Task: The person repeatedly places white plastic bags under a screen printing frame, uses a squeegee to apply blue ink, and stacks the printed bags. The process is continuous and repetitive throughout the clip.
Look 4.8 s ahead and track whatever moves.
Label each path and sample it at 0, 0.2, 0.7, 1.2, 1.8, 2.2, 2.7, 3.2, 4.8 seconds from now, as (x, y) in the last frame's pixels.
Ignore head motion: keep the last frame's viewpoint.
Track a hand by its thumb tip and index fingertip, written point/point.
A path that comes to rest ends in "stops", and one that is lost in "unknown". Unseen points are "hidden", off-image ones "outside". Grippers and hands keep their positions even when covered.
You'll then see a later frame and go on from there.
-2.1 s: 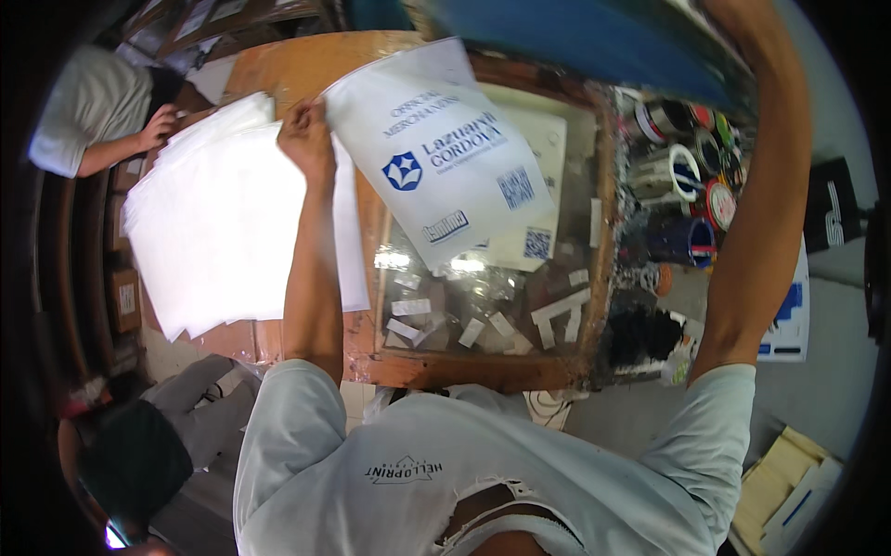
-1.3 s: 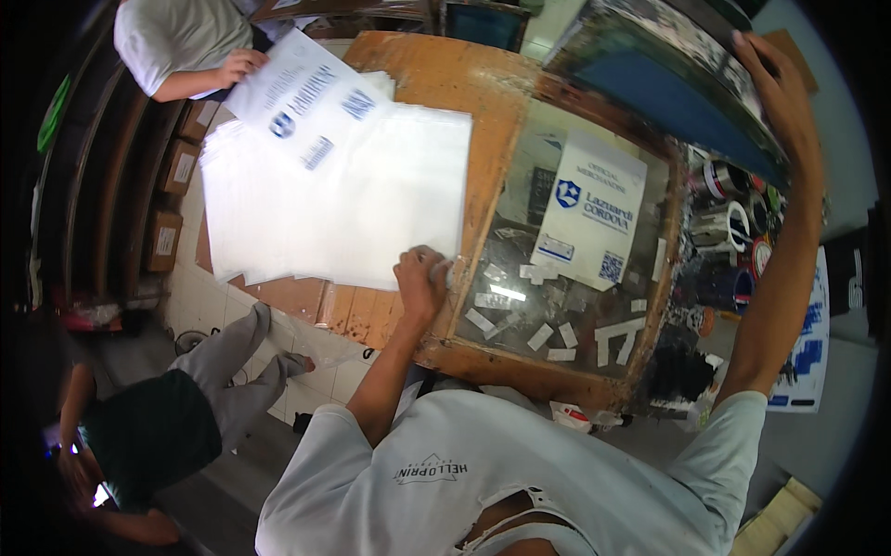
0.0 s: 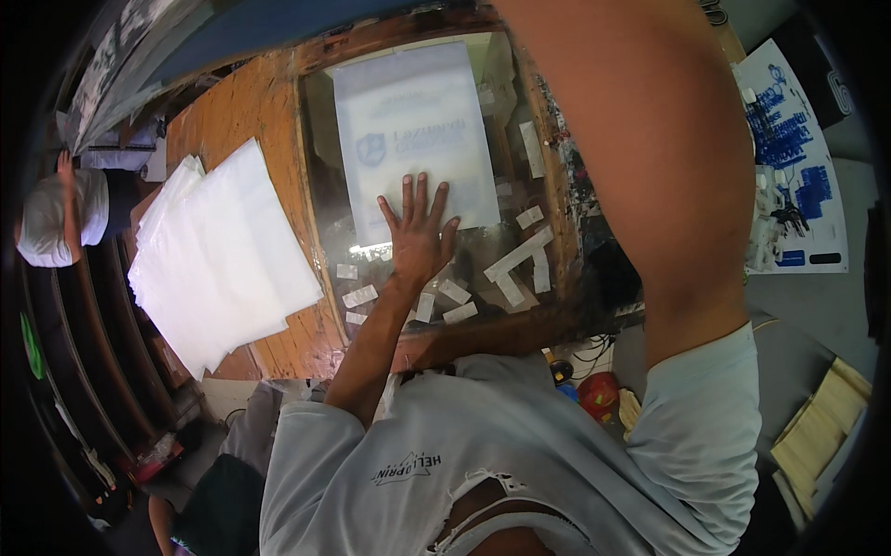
screen printing frame with blue mesh: (237, 39) (229, 55) (299, 26) (415, 143) (419, 138) (416, 139) (416, 140) (404, 142) hidden
long dark squeegee: hidden hidden hidden (424, 222) (417, 169) (397, 58) (400, 35) (405, 102) hidden
white plastic bag: (415, 142) (416, 147) (415, 148) hidden hidden hidden hidden hidden (360, 151)
left hand: (453, 221)/(443, 187) (453, 224)/(444, 190) (446, 220)/(440, 185) (378, 266)/(392, 266) (386, 274)/(398, 267) (386, 282)/(396, 282) (392, 289)/(391, 295) (387, 285)/(388, 280) (252, 120)/(252, 118)
right hand: outside outside outside (425, 222)/(396, 194) (420, 174)/(392, 152) (397, 69)/(372, 43) (401, 39)/(377, 27) (415, 105)/(395, 80) unknown

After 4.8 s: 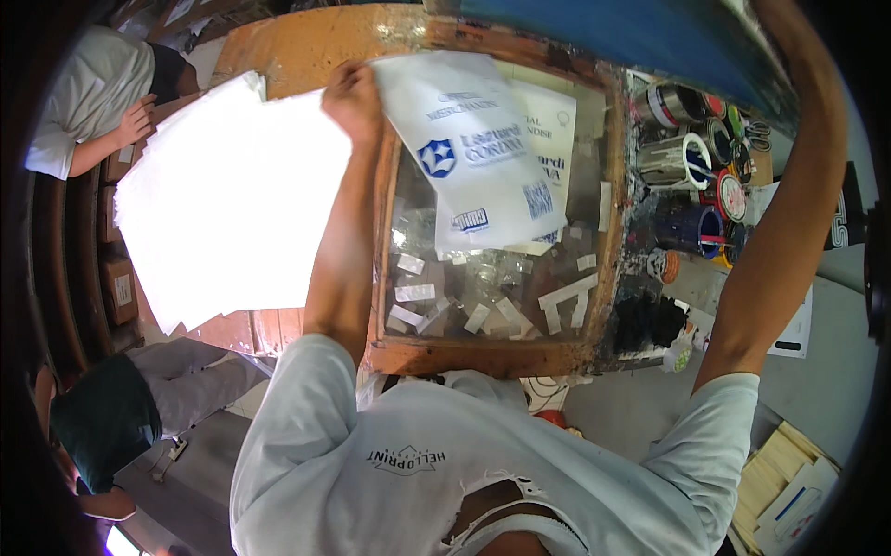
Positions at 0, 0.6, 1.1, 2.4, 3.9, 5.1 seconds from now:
screen printing frame with blue mesh: hidden (586, 3) (619, 25) (629, 30) (517, 167) (509, 154)
long dark squeegee: hidden hidden hidden hidden (506, 253) (527, 57)
white plastic bag: (473, 150) (235, 134) (235, 134) hidden hidden hidden
white plastic bag: (271, 202) (271, 202) (298, 197) (511, 160) hidden hidden
left hand: (364, 65)/(362, 62) (258, 216)/(237, 210) (354, 228)/(348, 224) (514, 239)/(505, 197) (440, 272)/(447, 267) (447, 288)/(443, 297)

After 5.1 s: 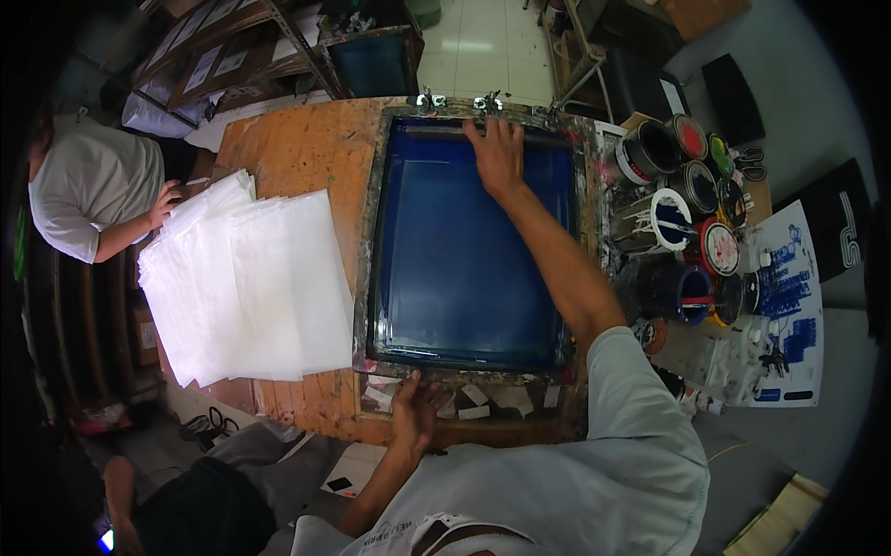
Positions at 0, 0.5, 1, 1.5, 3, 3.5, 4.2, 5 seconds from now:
screen printing frame with blue mesh: (473, 240) (481, 251) (487, 268) (493, 115) (477, 113) (448, 137) (426, 149) (460, 220)
long dark squeegee: (487, 136) (490, 214) (487, 349) (431, 27) hidden hidden hidden (512, 160)
white plastic bag: hidden hidden hidden (472, 248) (247, 252) stops
white plastic bag: (290, 282) (290, 282) (290, 282) (290, 282) (318, 309) (430, 233) (472, 248) (476, 273)
left hand: (415, 373)/(414, 380) (414, 372)/(416, 372) (385, 379)/(388, 354) (421, 156)/(414, 146) (369, 327)/(364, 318) (494, 287)/(484, 249) (485, 324)/(484, 290) (471, 335)/(459, 295)
right hand: (484, 139)/(466, 119) (487, 221)/(475, 192) (419, 350)/(455, 309) outside/(537, 44) outside outside/(536, 31) (422, 10)/(507, 44) (426, 166)/(462, 130)

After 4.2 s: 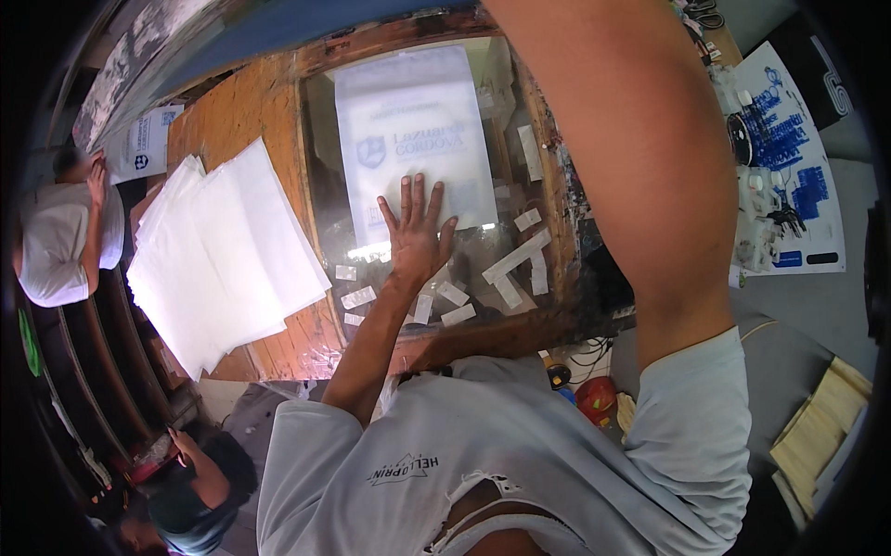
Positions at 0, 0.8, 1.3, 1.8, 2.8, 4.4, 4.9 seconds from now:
screen printing frame with blue mesh: (251, 35) (305, 79) (414, 142) (419, 143) (411, 142) hidden hidden
long dark squeegee: hidden (327, 5) (431, 219) (423, 192) (403, 39) hidden hidden
white plastic bag: (415, 146) (399, 172) hidden hidden hidden (430, 154) (428, 150)
left hand: (451, 220)/(438, 185) (420, 225)/(396, 186) (380, 265)/(393, 261) (383, 272)/(395, 267) (387, 292)/(393, 292) (345, 83)/(341, 76) (348, 77)/(354, 67)
right hand: outside (244, 43)/(286, 9) (431, 223)/(403, 195) (423, 195)/(396, 173) (400, 42)/(380, 29) unknown

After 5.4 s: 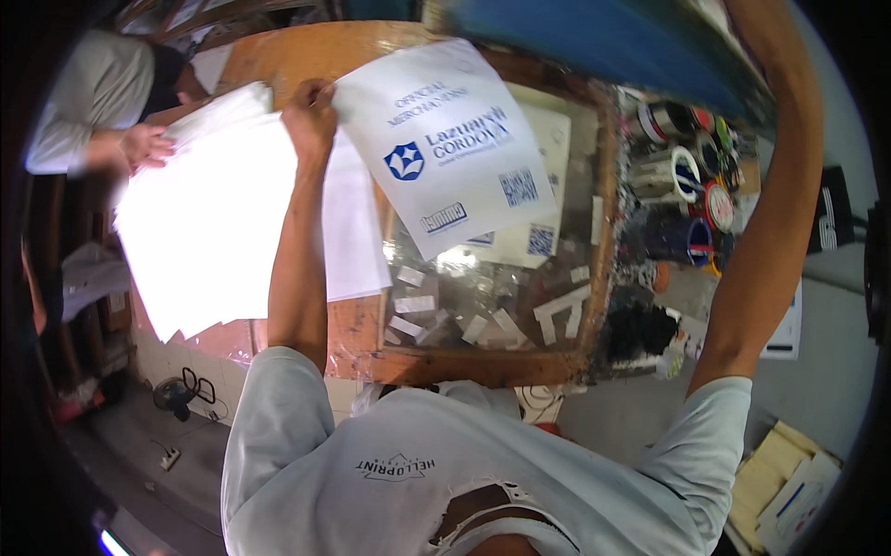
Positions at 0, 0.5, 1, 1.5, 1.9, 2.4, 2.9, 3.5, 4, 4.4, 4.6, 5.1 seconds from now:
screen printing frame with blue mesh: (613, 42) (581, 18) (609, 43) (604, 58) (627, 52) (594, 58) (616, 76) (517, 178) (508, 176) stops
long dark squeegee: hidden hidden hidden hidden hidden hidden hidden (505, 251) (502, 238) (509, 130) (514, 86) (528, 77)
white plastic bag: (445, 146) (245, 162) (245, 162) (245, 162) hidden hidden hidden hidden hidden hidden hidden hidden
white plastic bag: (327, 215) (327, 215) (303, 226) (495, 170) (556, 179) (552, 196) (556, 206) hidden hidden hidden hidden hidden
left hand: (327, 88)/(326, 86) (188, 201)/(173, 199) (384, 252)/(376, 249) (502, 201)/(493, 165) (523, 225)/(520, 189) (507, 261)/(511, 230) (502, 254)/(504, 222) (445, 281)/(452, 278) (447, 285)/(446, 280) (447, 293)/(448, 290) (444, 299)/(445, 300) (448, 306)/(446, 306)
right hand: outside outside outside/(692, 8) outside/(686, 29) outside/(684, 23) outside/(670, 1) outside (496, 253)/(492, 217) (496, 238)/(487, 209) (503, 134)/(496, 102) (507, 88)/(502, 56) (523, 80)/(512, 57)

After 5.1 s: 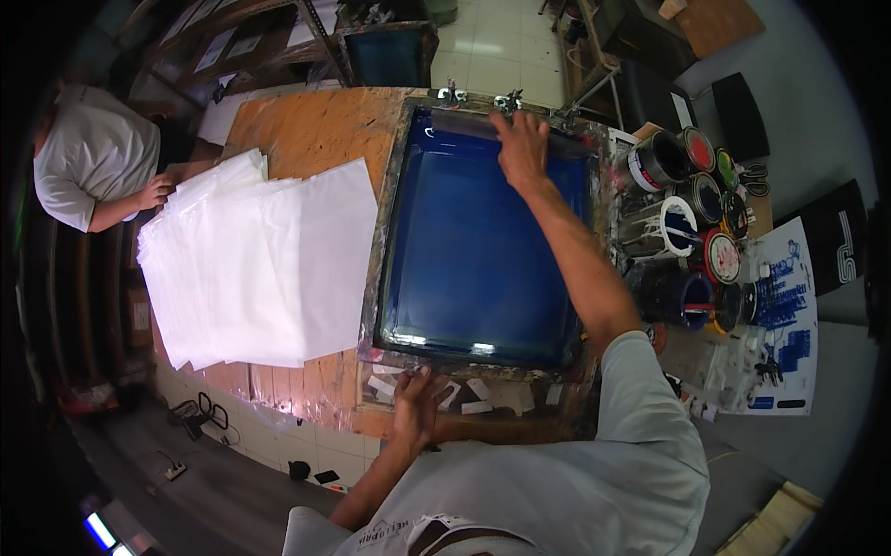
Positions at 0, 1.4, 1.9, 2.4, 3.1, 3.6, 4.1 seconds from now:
screen printing frame with blue mesh: (484, 239) hidden (553, 110) (509, 65) (501, 117) (483, 119) (464, 121)
white plastic bag: hidden (484, 248) (482, 246) (224, 257) (196, 126) stops
white plastic bag: (327, 261) (327, 261) (327, 261) (327, 261) (468, 237) (492, 243) (492, 251)
left hand: (423, 369)/(423, 368) (435, 144)/(433, 134) (418, 145)/(422, 141) (188, 234)/(189, 235) (503, 277)/(497, 237) (493, 315)/(492, 279) (494, 324)/(493, 289)

